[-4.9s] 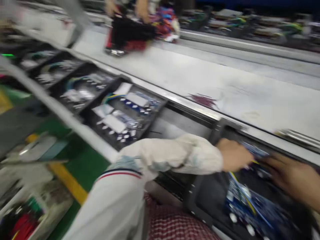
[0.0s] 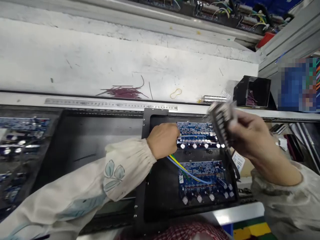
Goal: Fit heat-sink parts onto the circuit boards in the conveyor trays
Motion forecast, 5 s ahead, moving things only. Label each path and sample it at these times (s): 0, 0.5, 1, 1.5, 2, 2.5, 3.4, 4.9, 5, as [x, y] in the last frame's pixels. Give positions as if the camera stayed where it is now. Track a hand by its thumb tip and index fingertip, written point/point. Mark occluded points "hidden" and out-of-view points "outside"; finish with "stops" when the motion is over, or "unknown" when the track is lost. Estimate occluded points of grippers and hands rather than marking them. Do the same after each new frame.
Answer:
aluminium heat-sink bar with transistors: [221, 123] [195, 133] [194, 135] [200, 133] [200, 133] [200, 134] [200, 134] [199, 135] [198, 136]
left hand: [172, 139]/[175, 141] [172, 138]/[174, 138] [173, 137]/[177, 137] [170, 137]/[190, 131] [172, 136]/[191, 131] [169, 137]/[189, 132] [171, 136]/[189, 131] [170, 137]/[188, 134] [172, 137]/[189, 134]
right hand: [230, 122]/[220, 108] [197, 138]/[190, 127] [196, 140]/[187, 128] [222, 140]/[213, 124] [219, 138]/[211, 130] [218, 137]/[209, 128] [217, 126]/[210, 131] [212, 139]/[200, 132] [211, 139]/[199, 132]

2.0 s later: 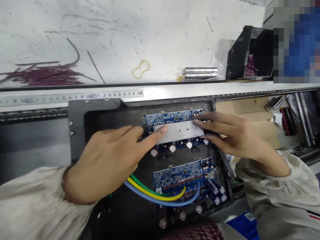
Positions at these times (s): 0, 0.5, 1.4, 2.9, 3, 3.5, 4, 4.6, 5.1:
left hand: [134, 144]/[165, 130] [133, 142]/[165, 130] [136, 140]/[165, 128] [135, 142]/[165, 133] [137, 142]/[165, 133] [182, 145]/[184, 133] [185, 144]/[186, 133] stops
right hand: [207, 134]/[195, 124] [205, 135]/[191, 122] [205, 116]/[195, 123] [197, 137]/[179, 129] [195, 136]/[178, 129] [208, 120]/[196, 116] [202, 119]/[195, 121] [202, 119]/[195, 121] [204, 117]/[193, 122]

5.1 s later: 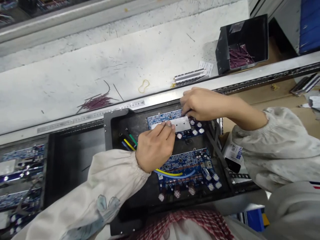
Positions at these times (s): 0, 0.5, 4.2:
left hand: [171, 134]/[175, 128] [172, 133]/[174, 129] [149, 178]/[155, 169]
right hand: [191, 113]/[184, 118] [194, 128]/[180, 125] [168, 182]/[167, 173]

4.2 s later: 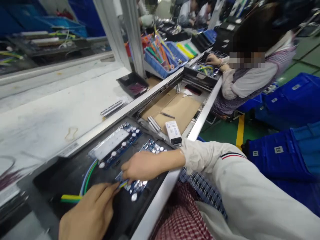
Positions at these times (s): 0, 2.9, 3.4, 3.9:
aluminium heat-sink bar with transistors: hidden [219, 138] [157, 156] [145, 181]
right hand: [131, 181]/[130, 179] [225, 131]/[214, 130] [154, 142]/[149, 144] [138, 179]/[137, 165]

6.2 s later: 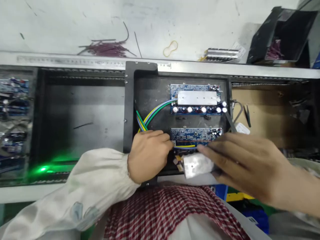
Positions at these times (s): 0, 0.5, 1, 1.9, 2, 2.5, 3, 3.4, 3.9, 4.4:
aluminium heat-sink bar with transistors: [201, 164] [183, 150] [184, 148] [186, 146] [186, 149] [189, 142] [189, 148] stops
left hand: [169, 145]/[171, 149] [158, 143]/[159, 153] [158, 142]/[160, 151] [162, 162]/[174, 148] unknown
right hand: [214, 166]/[201, 148] [193, 153]/[180, 148] [192, 152]/[181, 146] [209, 135]/[202, 136] [209, 134]/[201, 136] [221, 151]/[207, 137] [212, 155]/[199, 144] [206, 155]/[197, 143] [203, 153]/[193, 141] [203, 153]/[194, 141]

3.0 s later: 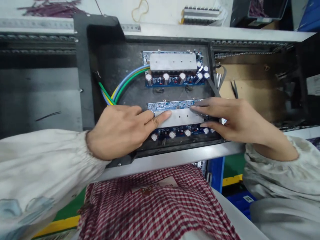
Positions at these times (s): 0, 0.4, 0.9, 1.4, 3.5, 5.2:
left hand: [147, 123]/[170, 114] [148, 124]/[169, 114] [145, 124]/[171, 115] [147, 125]/[172, 117] [183, 124]/[187, 122] [189, 127]/[186, 122]
right hand: [205, 122]/[190, 111] [199, 123]/[188, 112] [195, 123]/[184, 112] [195, 123]/[185, 111] [210, 98]/[201, 104] unknown

